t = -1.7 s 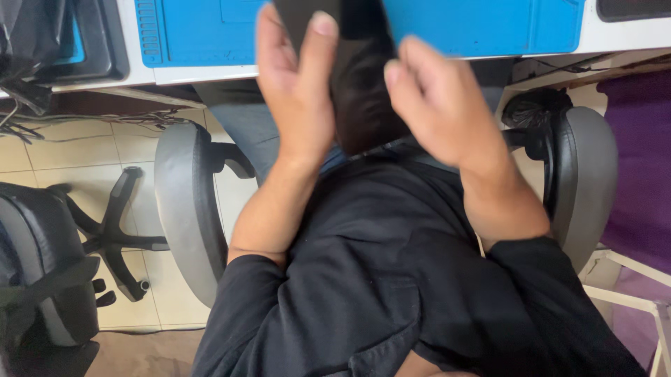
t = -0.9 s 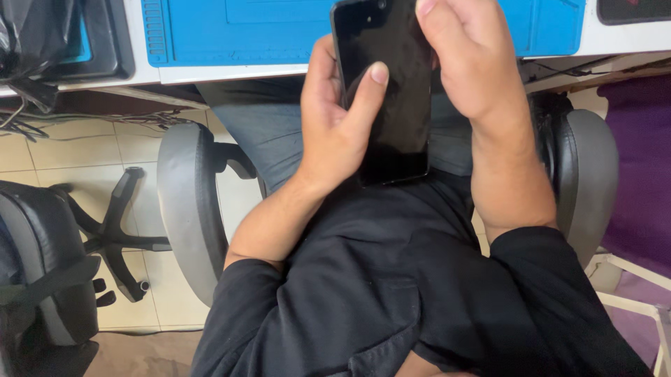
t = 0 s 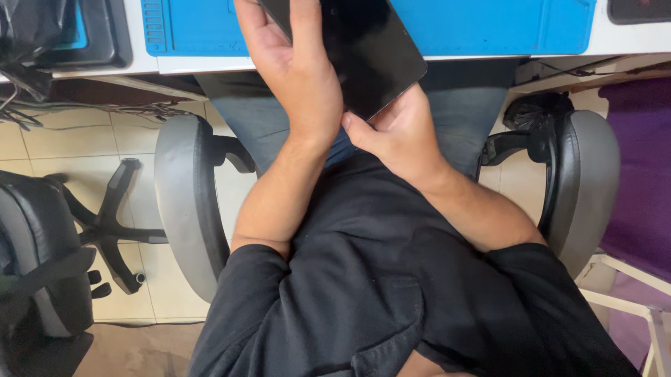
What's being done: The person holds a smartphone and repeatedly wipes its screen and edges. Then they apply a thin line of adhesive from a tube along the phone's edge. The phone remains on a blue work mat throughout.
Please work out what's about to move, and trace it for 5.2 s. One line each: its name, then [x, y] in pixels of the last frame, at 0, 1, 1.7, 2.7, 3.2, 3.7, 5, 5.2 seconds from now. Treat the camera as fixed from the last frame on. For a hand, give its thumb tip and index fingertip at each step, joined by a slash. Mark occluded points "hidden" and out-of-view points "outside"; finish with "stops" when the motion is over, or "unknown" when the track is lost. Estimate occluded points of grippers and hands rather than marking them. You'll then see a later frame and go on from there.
black smartphone: [351, 37] [337, 35] [347, 45] [397, 94] [363, 73] [396, 94] [371, 109] [365, 118]
left hand: outside [284, 1]/outside [301, 5]/outside [384, 76]/[372, 53] [348, 47]/[336, 29] [387, 76]/[377, 53] [313, 82]/[293, 60] [307, 103]/[285, 74]
right hand: [345, 117]/[361, 48] [372, 103]/[396, 44] [379, 110]/[392, 71] [436, 51]/[444, 60] [418, 132]/[426, 129] [434, 14]/[429, 36] [448, 122]/[461, 83] [454, 117]/[456, 96]

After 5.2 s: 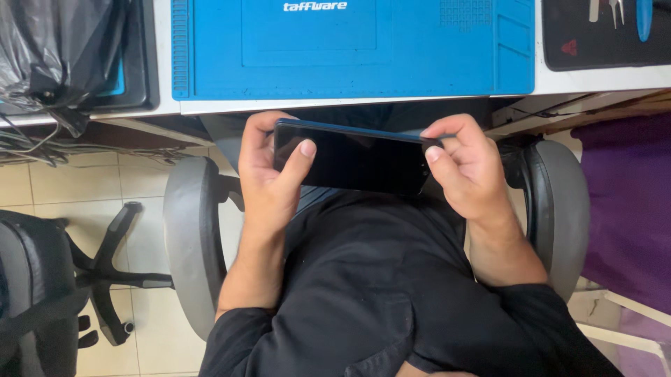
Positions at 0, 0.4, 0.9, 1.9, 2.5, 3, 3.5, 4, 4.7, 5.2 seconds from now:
black smartphone: [356, 157] [321, 132] [354, 153] [350, 145] [365, 173] [387, 206] [393, 215] [390, 210] [386, 203] [382, 196]
left hand: [309, 145]/[290, 124] [287, 97]/[274, 73] [349, 117]/[326, 106] [341, 111]/[319, 98] [373, 145]/[351, 127] [379, 178]/[382, 165] [389, 200]/[387, 185] [393, 186]/[387, 169] [386, 169]/[380, 160] [385, 155]/[377, 148]
right hand: [432, 154]/[431, 137] [389, 176]/[395, 158] [379, 144]/[389, 144] [386, 145]/[393, 140] [387, 151]/[395, 132] [413, 178]/[426, 171] [413, 200]/[435, 190] [415, 175]/[428, 177] [412, 167]/[421, 167] [413, 147]/[417, 152]

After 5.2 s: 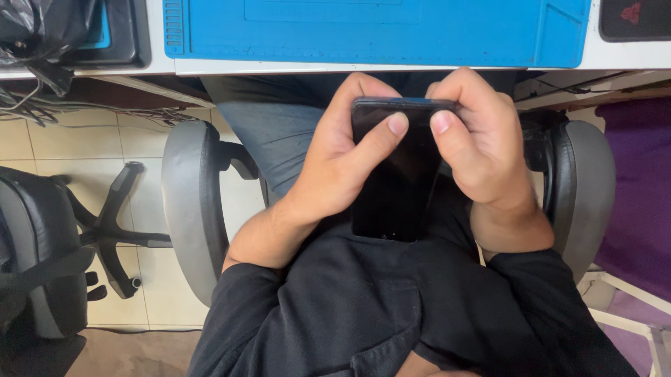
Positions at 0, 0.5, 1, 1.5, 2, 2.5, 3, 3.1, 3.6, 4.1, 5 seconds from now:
black smartphone: [394, 171] [373, 127] [339, 85] [375, 65] [364, 68] [336, 73] [321, 73] [323, 72] [374, 85] [406, 122] [405, 153]
left hand: [402, 124]/[393, 115] [360, 71]/[353, 61] [286, 28]/[287, 21] [315, 40]/[312, 33] [301, 58]/[293, 48] [270, 57]/[258, 32] [282, 57]/[254, 9] [292, 45]/[270, 1] [373, 45]/outside [418, 97]/[393, 55] [411, 105]/[410, 90]
right hand: [436, 115]/[439, 121] [411, 141]/[412, 78] [404, 154]/[388, 140] [374, 127]/[473, 42] [375, 129]/[463, 29] [402, 106]/[412, 46] [418, 105]/[412, 84] [414, 103]/[411, 89] [421, 125]/[433, 128] [433, 107]/[450, 110] [489, 77]/[474, 103]

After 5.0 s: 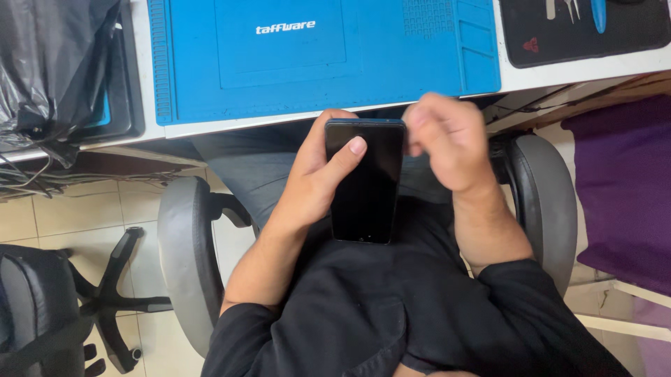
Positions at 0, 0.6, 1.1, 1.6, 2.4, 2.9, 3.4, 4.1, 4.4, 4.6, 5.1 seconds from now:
black smartphone: [365, 180] [355, 172] [362, 182] [371, 196] [334, 135] [340, 149] [339, 141] [328, 158] [315, 134] [318, 135] [345, 155]
left hand: [361, 141]/[361, 130] [346, 136]/[346, 127] [363, 151]/[359, 140] [389, 165]/[385, 137] [291, 128]/[267, 103] [306, 139]/[279, 118] [302, 133]/[274, 114] [300, 139]/[274, 104] [283, 108]/[272, 88] [292, 108]/[281, 96] [333, 128]/[315, 114]
right hand: [419, 113]/[416, 134] [379, 170]/[377, 122] [395, 146]/[398, 145] [390, 156]/[372, 135] [405, 138]/[404, 104] [457, 102]/[444, 117] [417, 132]/[415, 116] [391, 170]/[381, 149] [373, 172]/[367, 150] [366, 161]/[368, 155] [362, 125]/[370, 131]

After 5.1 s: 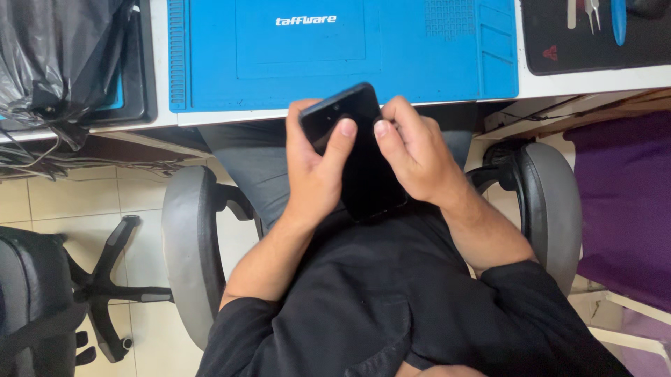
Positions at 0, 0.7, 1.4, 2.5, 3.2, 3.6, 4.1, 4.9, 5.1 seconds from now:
black smartphone: [359, 154] [370, 183] [372, 198] [357, 128] [357, 135] [358, 135] [353, 128] stops
left hand: [349, 125]/[331, 110] [379, 154]/[370, 135] [397, 170]/[383, 154] [305, 118]/[287, 100] [313, 121]/[298, 106] [311, 117]/[296, 101] [299, 113]/[283, 95] [289, 120]/[272, 102] [292, 120]/[276, 103]
right hand: [379, 124]/[385, 130] [389, 136]/[397, 132] [374, 152]/[396, 148] [427, 111]/[423, 92] [368, 211]/[354, 209] outside [348, 336]/[324, 332] [448, 75]/[435, 69] [412, 131]/[419, 86]

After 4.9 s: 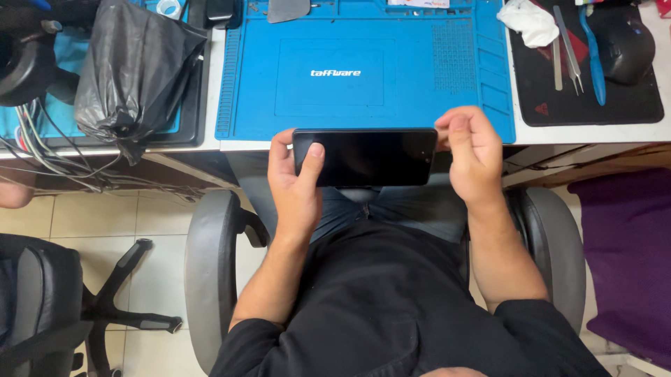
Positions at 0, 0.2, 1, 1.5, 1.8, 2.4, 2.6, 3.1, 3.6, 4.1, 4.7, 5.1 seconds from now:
black smartphone: [365, 157] [364, 159] [370, 159] [372, 160] [375, 156] [371, 152] [361, 143] [348, 152] [362, 162] [397, 188] [410, 154] [372, 142]
left hand: [316, 148]/[303, 135] [319, 149]/[306, 135] [325, 150]/[310, 136] [328, 157]/[309, 141] [329, 156]/[309, 138] [323, 141]/[307, 121] [306, 141]/[302, 113] [337, 147]/[333, 120] [373, 162]/[376, 143] [408, 191]/[406, 161] [368, 189]/[365, 139] [334, 131]/[317, 116]
right hand: [446, 120]/[436, 116] [417, 164]/[423, 128] [432, 151]/[432, 130] [445, 142]/[430, 133] [447, 137]/[434, 129] [429, 158]/[434, 123] [419, 158]/[426, 125] [417, 162]/[412, 148] [408, 168]/[412, 154] [403, 158]/[399, 138] [464, 134]/[473, 117] [436, 164]/[451, 106]

